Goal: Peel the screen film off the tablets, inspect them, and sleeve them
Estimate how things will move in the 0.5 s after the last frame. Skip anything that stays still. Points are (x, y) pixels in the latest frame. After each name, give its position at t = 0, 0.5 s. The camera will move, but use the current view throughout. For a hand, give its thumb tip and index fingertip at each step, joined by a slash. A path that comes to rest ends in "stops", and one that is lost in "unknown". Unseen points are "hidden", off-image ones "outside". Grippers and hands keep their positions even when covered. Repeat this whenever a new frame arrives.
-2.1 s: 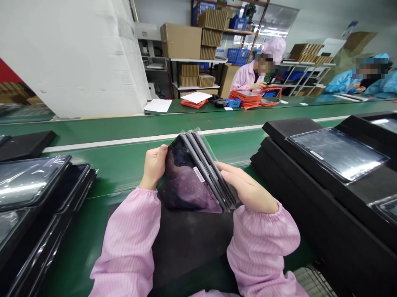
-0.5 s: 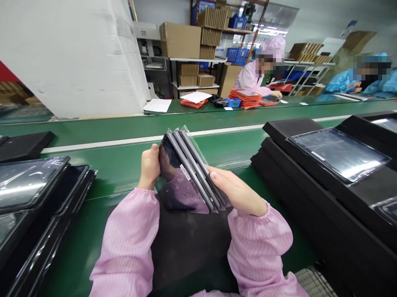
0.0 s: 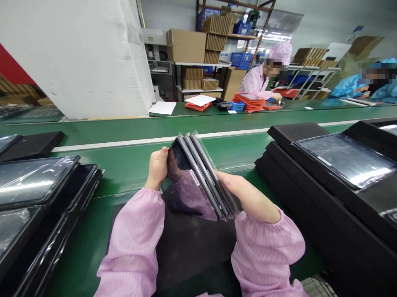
gray tablet in clear film: (212, 174) (216, 184)
gray tablet in clear film: (205, 177) (208, 187)
gray tablet in clear film: (190, 181) (192, 191)
right hand: (221, 177)/(198, 166) (221, 201)/(201, 179)

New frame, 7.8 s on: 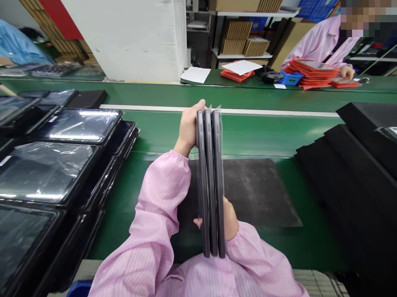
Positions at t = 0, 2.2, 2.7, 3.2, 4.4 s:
gray tablet in clear film: (219, 181) (220, 186) (220, 183) (222, 183) (241, 200)
gray tablet in clear film: (212, 182) (212, 186) (212, 183) (214, 182) (232, 199)
gray tablet in clear film: (203, 183) (204, 186) (203, 183) (205, 182) (222, 198)
left hand: (196, 91)/(204, 120) (201, 90)/(209, 121) (198, 91)/(203, 119) (199, 92)/(202, 120) (225, 110)/(238, 125)

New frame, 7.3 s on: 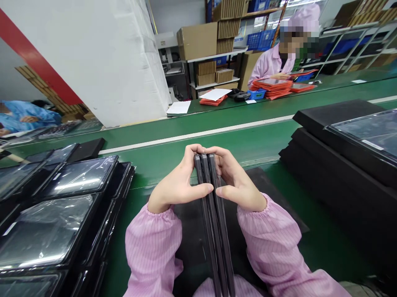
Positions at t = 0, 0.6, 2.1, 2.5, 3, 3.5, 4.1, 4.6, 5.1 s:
gray tablet in clear film: (223, 221) (224, 223) (230, 225) (230, 225) (224, 228) (178, 220) (184, 207) (181, 203) (180, 202)
gray tablet in clear film: (215, 221) (216, 223) (222, 225) (222, 225) (216, 229) (177, 218) (179, 206) (178, 202) (179, 201)
gray tablet in clear film: (207, 221) (208, 223) (213, 225) (213, 225) (207, 229) (176, 216) (178, 205) (177, 201) (178, 200)
left hand: (213, 187)/(204, 153) (215, 189)/(205, 153) (212, 181)/(212, 156) (209, 175)/(211, 157) (205, 177)/(206, 158) (131, 218)/(164, 201) (169, 234)/(171, 212) (169, 232)/(173, 215) (169, 231)/(170, 212)
right hand: (214, 190)/(204, 151) (215, 188)/(206, 151) (212, 174)/(215, 157) (214, 178)/(215, 158) (216, 183)/(220, 160) (192, 203)/(193, 195) (206, 201)/(209, 201) (168, 235)/(168, 246) outside

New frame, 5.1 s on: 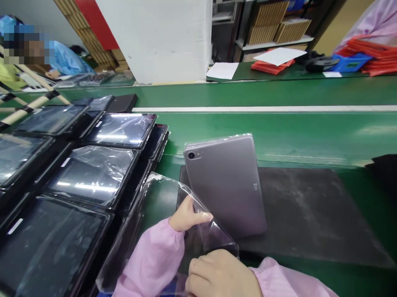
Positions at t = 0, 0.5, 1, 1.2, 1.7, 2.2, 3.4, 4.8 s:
gray tablet in clear film: (227, 188) (217, 185) (213, 185) (212, 184) (215, 191) (230, 194) (336, 213) (336, 213)
gray tablet in clear film: (226, 186) (222, 185) (227, 188) (230, 190) (226, 196) (228, 199) (230, 202) hidden
gray tablet in clear film: (225, 185) (215, 183) (211, 183) (209, 183) (213, 192) (208, 193) (210, 192) hidden
left hand: (214, 216)/(212, 194) (208, 210)/(204, 196) unknown
right hand: (181, 287)/(196, 293) (175, 270)/(184, 274) (191, 254)/(185, 254) (231, 226)/(235, 204) (244, 215)/(249, 197) (261, 212)/(262, 206) (272, 204)/(266, 203) (304, 225)/(309, 238)

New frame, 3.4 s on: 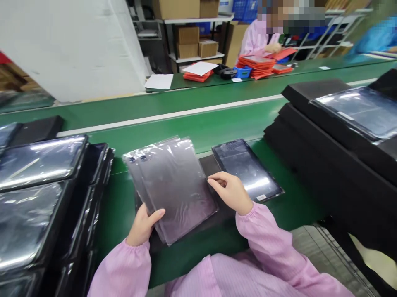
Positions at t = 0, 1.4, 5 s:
gray tablet in clear film: (176, 190) hidden (194, 183)
gray tablet in clear film: (165, 190) hidden (148, 198)
right hand: (211, 179)/(209, 179) (214, 182)/(219, 190) (174, 190)/(173, 179)

